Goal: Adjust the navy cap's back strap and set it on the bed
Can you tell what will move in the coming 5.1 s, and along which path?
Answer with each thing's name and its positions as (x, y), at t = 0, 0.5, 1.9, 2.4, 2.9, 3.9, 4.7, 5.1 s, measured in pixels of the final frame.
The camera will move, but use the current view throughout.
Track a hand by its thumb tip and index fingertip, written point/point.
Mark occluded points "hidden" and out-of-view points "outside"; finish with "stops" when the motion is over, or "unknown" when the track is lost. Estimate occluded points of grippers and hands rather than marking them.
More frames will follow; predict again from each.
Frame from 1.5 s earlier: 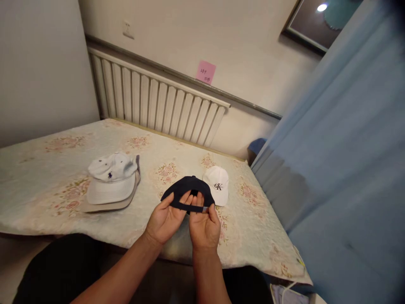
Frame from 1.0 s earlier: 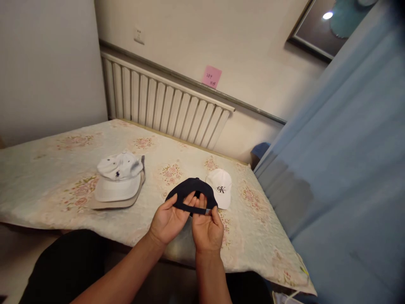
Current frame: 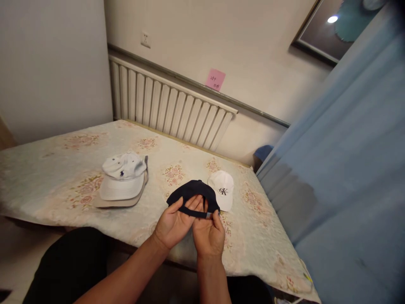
left hand: (184, 198)/(194, 194) (184, 199)/(194, 195) (186, 202)/(195, 198) (185, 202)/(195, 198) (179, 198)/(190, 195) (175, 197)/(188, 193) (170, 194)/(183, 189) (177, 198)/(190, 195)

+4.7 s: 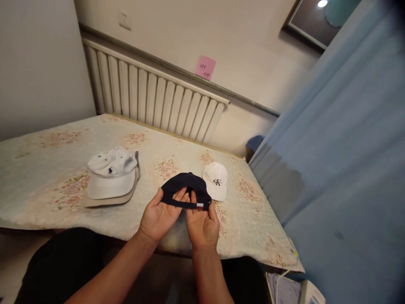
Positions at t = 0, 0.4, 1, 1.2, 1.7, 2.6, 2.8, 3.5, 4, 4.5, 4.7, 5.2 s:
navy baseball cap: (186, 186) (185, 186) (188, 187) (188, 187) (186, 188) (186, 193) (186, 193) (185, 192) (187, 200) (190, 199) (193, 204) (195, 204)
left hand: (162, 189)/(176, 183) (170, 192)/(183, 188) (170, 193)/(183, 188) (170, 193)/(183, 189) (166, 191)/(177, 182) (156, 190)/(166, 181) (156, 193)/(163, 184) (169, 203)/(168, 198) (169, 201)/(171, 199) (172, 205)/(174, 202) (175, 206)/(176, 204) (176, 206)/(177, 207)
right hand: (213, 200)/(208, 191) (209, 199)/(203, 192) (209, 199)/(202, 193) (211, 199)/(204, 193) (212, 200)/(207, 192) (217, 202)/(215, 195) (217, 203)/(215, 196) (214, 203)/(212, 197) (209, 210)/(206, 200) (181, 215)/(180, 199) (175, 218)/(174, 199) (180, 217)/(177, 200)

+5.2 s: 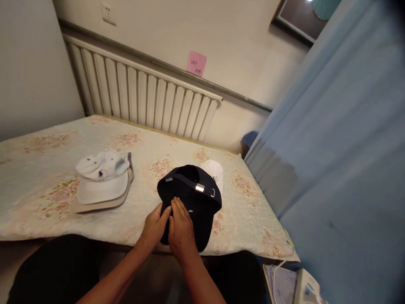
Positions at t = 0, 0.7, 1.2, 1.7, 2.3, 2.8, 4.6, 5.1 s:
navy baseball cap: (190, 203) (181, 195) (194, 207) (197, 211) (197, 216) (191, 220) (186, 223) (181, 207)
left hand: (170, 206)/(172, 207) (166, 202)/(159, 210) (169, 214)/(162, 220) (173, 216)/(165, 222) (174, 219)/(167, 225) (171, 221)/(165, 226) (167, 219)/(161, 225) (162, 208)/(155, 215)
right hand: (174, 217)/(171, 200) (163, 234)/(163, 213) (172, 208)/(169, 194) (173, 206)/(178, 191) (185, 201)/(184, 192) (196, 198)/(195, 191) (194, 203)/(193, 199) (149, 256)/(154, 230)

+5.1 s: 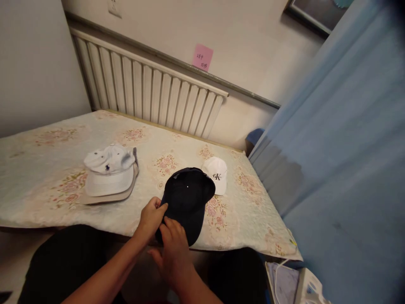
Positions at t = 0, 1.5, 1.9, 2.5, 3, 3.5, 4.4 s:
navy baseball cap: (185, 203) (183, 175) (190, 167) (192, 159) (189, 164) stops
left hand: (167, 203)/(160, 209) (152, 201)/(152, 203) (152, 202)/(152, 202) (151, 204)/(152, 201) (151, 203)/(152, 201) stops
right hand: (155, 248)/(159, 223) (202, 189)/(203, 181) (200, 181)/(199, 177) (199, 171)/(198, 166) (196, 173)/(195, 170) (194, 178)/(195, 176) (195, 181)/(193, 181)

